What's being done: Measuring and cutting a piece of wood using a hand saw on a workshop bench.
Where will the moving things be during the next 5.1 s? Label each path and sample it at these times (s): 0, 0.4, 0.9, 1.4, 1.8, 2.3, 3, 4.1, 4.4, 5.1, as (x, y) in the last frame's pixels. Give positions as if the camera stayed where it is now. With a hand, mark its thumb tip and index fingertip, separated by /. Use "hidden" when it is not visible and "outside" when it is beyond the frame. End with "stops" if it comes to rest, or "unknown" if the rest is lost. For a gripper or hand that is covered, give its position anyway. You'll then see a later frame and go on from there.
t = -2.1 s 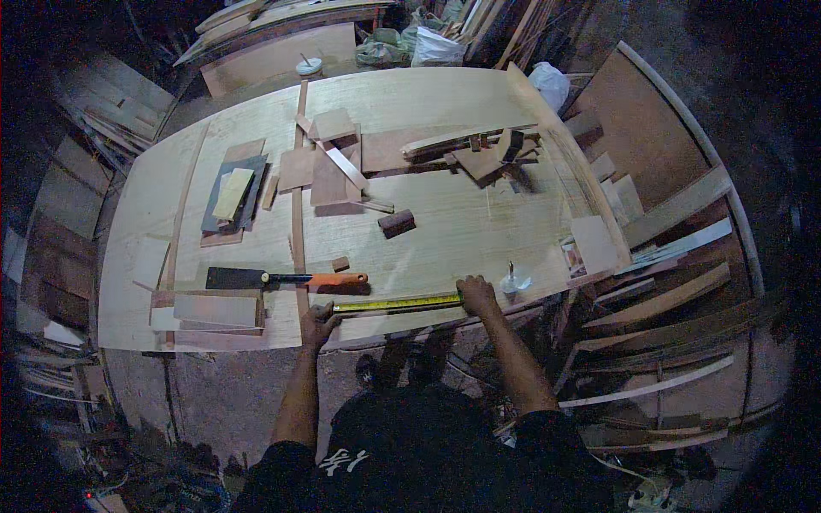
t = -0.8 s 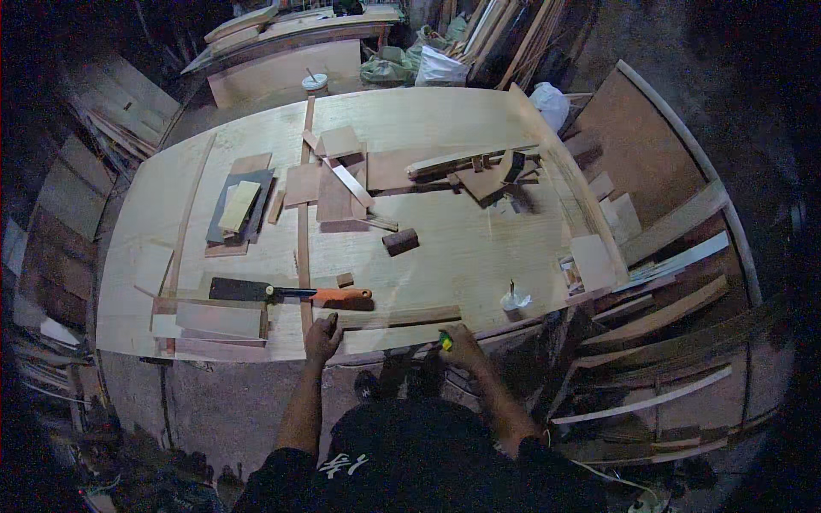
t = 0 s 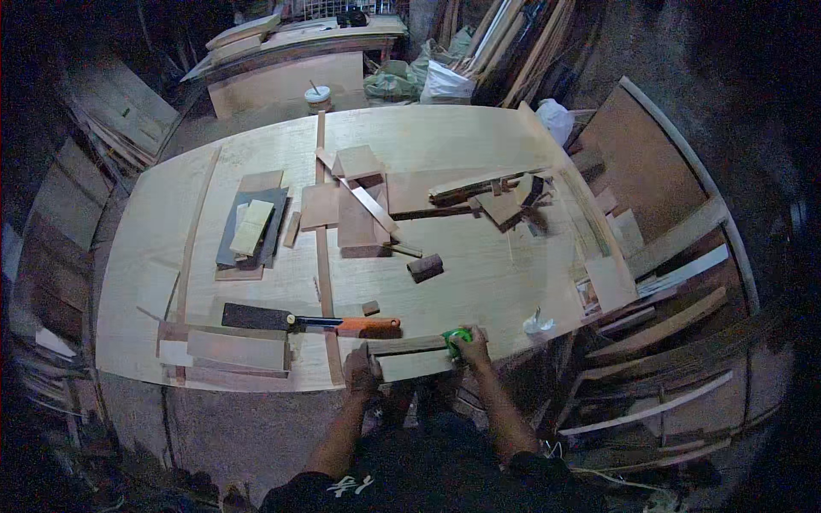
green tape measure: (458, 339) (455, 310) (456, 295) stops
short wooden batten: (410, 345) (417, 343) (427, 341) stops
long pale wooden strip: (363, 198) (363, 198) (363, 198) (363, 198) (359, 196) (362, 246) (356, 296) (306, 352) (231, 365) (224, 358)
orange-handled hand saw: (309, 323) (309, 323) (309, 323) (309, 323) (309, 323) (309, 323) (309, 323) (309, 323) (303, 325) (340, 319)
left hand: (373, 358)/(365, 346) (377, 365)/(366, 351) (395, 309)/(378, 288) (411, 303)/(374, 279) (419, 302)/(380, 280) (399, 309)/(368, 290) (392, 309)/(389, 303) (295, 356)/(288, 347) (270, 355)/(272, 348) (257, 352)/(268, 364)
right hand: (451, 338)/(462, 331) (449, 319)/(458, 299) (449, 304)/(453, 286) (391, 259)/(396, 238) (370, 230)/(378, 224) (400, 291)/(391, 290) (447, 341)/(449, 343) (396, 320)/(397, 320) (364, 331)/(363, 316) (370, 353)/(377, 349)

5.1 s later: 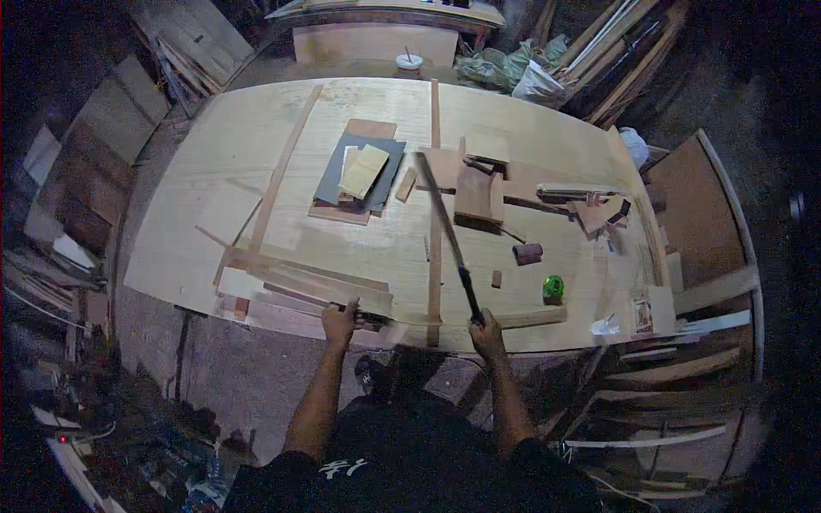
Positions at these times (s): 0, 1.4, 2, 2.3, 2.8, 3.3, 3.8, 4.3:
long pale wooden strip: (321, 296) (335, 290) (334, 307) (330, 309) (338, 310) (331, 300) stops
orange-handled hand saw: (467, 282) (399, 355) (402, 361) (403, 360) (400, 360) (386, 353) stops
left hand: (354, 297)/(357, 311) (396, 314)/(397, 295) (391, 311)/(394, 293) (392, 312)/(395, 293) (395, 312)/(397, 295) stops
right hand: (472, 322)/(478, 319) (393, 385)/(396, 379) (398, 384)/(403, 371) (410, 380)/(402, 375) (396, 381)/(399, 373) (385, 379)/(398, 367) stops

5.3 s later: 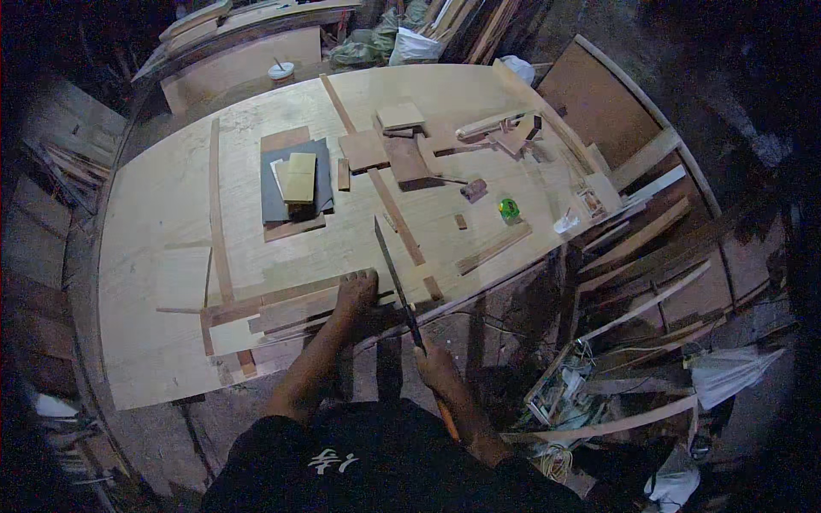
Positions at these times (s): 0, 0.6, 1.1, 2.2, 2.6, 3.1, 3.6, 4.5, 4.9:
left hand: (371, 290)/(369, 275) (370, 287)/(370, 277) (369, 293)/(370, 279) (375, 288)/(369, 274) (375, 304)/(379, 287) (384, 280)/(367, 279) stops

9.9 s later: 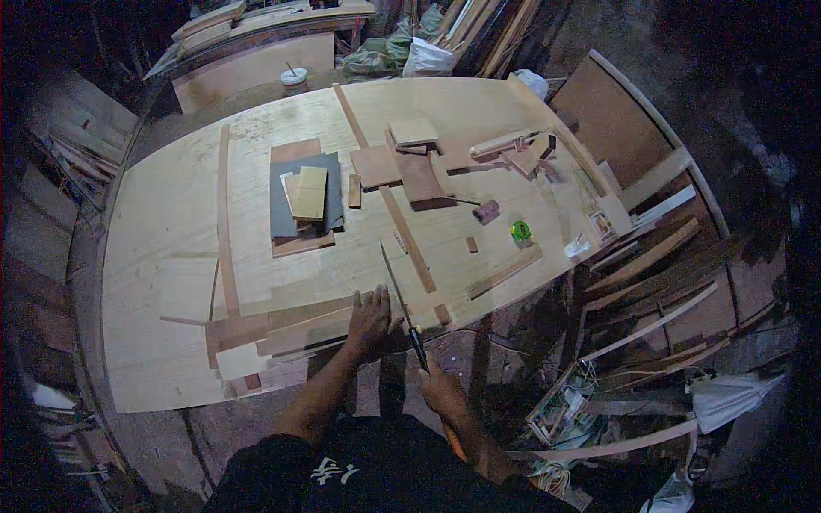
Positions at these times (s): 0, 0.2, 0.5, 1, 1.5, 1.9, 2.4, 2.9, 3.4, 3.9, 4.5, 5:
orange-handled hand saw: (417, 344) (417, 342) (416, 341) (415, 339) (415, 340) (431, 354) (432, 356) (423, 343) (419, 342) (428, 357) (426, 357) (416, 328)
left hand: (401, 319)/(386, 290) (402, 317)/(385, 288) (400, 318)/(384, 289) (396, 321)/(385, 295) (390, 318)/(381, 297) (384, 312)/(380, 300) stops
right hand: (420, 374)/(430, 357) (419, 375)/(428, 352) (422, 370)/(431, 352) (423, 373)/(431, 352) (423, 374)/(431, 353) (439, 383)/(443, 365) (442, 384)/(447, 372) (427, 376)/(437, 366) (427, 377)/(437, 365) (437, 396)/(447, 383) (436, 385)/(444, 373) (421, 365)/(429, 356)

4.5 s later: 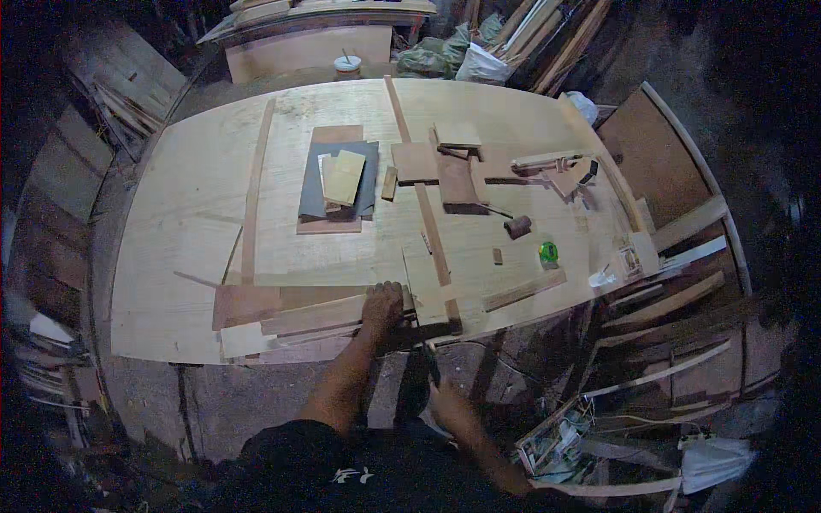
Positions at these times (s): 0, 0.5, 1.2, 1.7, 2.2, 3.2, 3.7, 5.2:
long pale wooden strip: (351, 312) (356, 311) (352, 313) (349, 312) (334, 321) (334, 322) (336, 323) (342, 324)
orange-handled hand saw: (431, 362) (426, 331) (428, 347) (428, 330) (431, 334) (426, 341) (422, 340) (432, 370)
left hand: (398, 301)/(394, 292) (399, 305)/(397, 291) (395, 297)/(392, 291) (398, 299)/(394, 291) (412, 320)/(395, 290) (401, 311)/(398, 296) (404, 315)/(400, 295) (397, 318)/(394, 299)
right hand: (435, 392)/(446, 381) (425, 369)/(434, 361) (430, 381)/(442, 372) (431, 363)/(446, 354) (435, 365)/(447, 352) (429, 376)/(444, 356) (423, 377)/(437, 366) (435, 404)/(447, 395)

